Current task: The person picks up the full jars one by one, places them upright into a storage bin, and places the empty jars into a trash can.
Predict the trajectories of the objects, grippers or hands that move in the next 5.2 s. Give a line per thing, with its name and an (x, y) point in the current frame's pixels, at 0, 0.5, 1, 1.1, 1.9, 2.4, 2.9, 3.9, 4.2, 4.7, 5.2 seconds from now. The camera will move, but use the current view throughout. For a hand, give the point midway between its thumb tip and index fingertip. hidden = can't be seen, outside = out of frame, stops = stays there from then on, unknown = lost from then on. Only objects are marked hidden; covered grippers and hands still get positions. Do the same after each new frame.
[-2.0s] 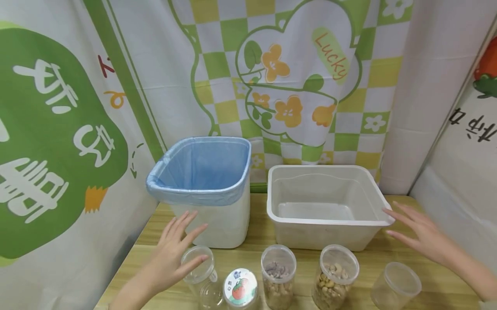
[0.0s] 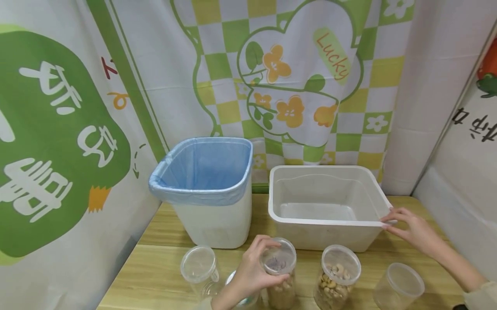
clear jar of brown nuts: (280, 274) (284, 235) (296, 183) (299, 178) (301, 183) (301, 195) (297, 200) stops
left hand: (278, 258) (281, 215) (295, 159) (299, 152) (301, 163) (300, 179) (296, 189) (318, 201) (327, 223) (338, 253) (336, 264)

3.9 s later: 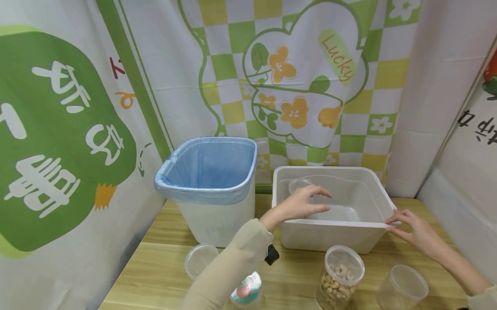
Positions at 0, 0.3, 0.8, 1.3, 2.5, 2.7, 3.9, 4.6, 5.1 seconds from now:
clear jar of yellow cashews: (340, 279) (340, 279) (340, 279) (340, 279) (338, 278) (338, 272) (339, 211) (337, 179) (335, 189)
left hand: (322, 201) (331, 224) (342, 253) (340, 264) (338, 266) (338, 259) (336, 181) (334, 152) (336, 167)

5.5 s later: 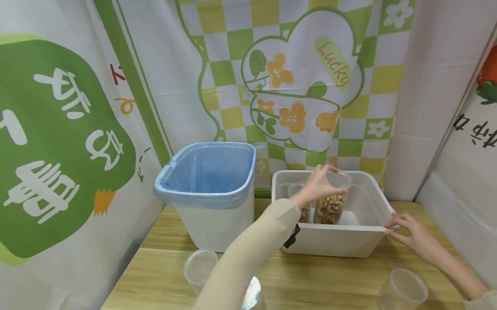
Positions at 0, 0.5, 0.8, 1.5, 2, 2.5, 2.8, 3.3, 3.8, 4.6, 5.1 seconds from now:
clear jar of yellow cashews: (331, 201) (333, 207) (331, 210) (330, 213) stops
empty frosted plastic jar: (402, 292) (402, 292) (402, 292) (402, 292) (402, 292) (402, 292) (402, 292) (402, 292) (402, 292) (394, 288) (373, 277)
left hand: (333, 181) (334, 193) (331, 199) (329, 204) (328, 199) (320, 196) (290, 194) (238, 194) (200, 192) (185, 195) (185, 195)
right hand: (374, 227) (374, 228) (374, 229) (374, 228) (375, 226) (375, 237) (378, 248) (391, 267) (389, 275) (381, 281) (363, 265)

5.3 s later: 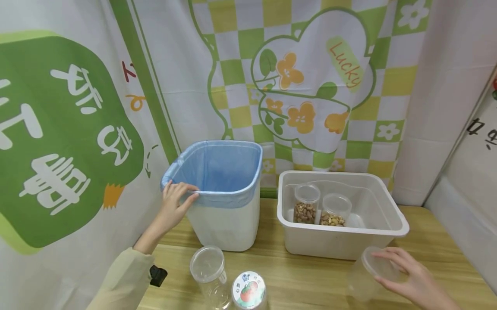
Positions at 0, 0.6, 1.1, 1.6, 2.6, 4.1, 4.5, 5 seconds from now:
empty frosted plastic jar: (373, 275) (344, 253) (322, 224) (302, 194) (254, 151) hidden hidden hidden
right hand: (363, 263) (340, 242) (324, 210) (309, 179) (258, 136) (241, 198) (240, 231) (242, 260)

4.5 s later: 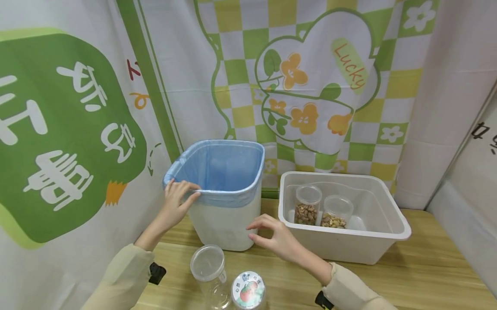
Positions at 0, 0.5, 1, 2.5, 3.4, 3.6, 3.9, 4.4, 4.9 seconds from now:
empty jar with fruit picture lid: (249, 295) (249, 295) (249, 295) (249, 286) (253, 246) (254, 235) (253, 218) (250, 189) (243, 167)
right hand: (242, 230) (243, 260) (240, 279) (239, 280) (246, 234) (246, 224) (247, 207) (245, 179) (238, 155)

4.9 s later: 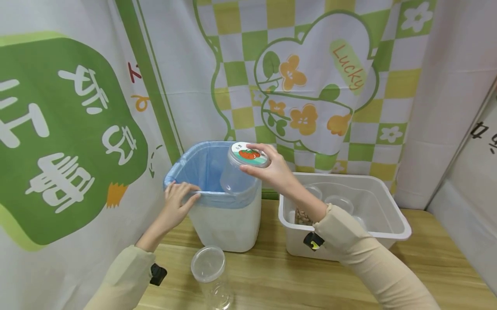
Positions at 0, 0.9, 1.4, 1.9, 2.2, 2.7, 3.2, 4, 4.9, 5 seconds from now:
right hand: (238, 156) (230, 151) (226, 158) (225, 177) (224, 187) (222, 205) (219, 225) (211, 252) (205, 265) (204, 266)

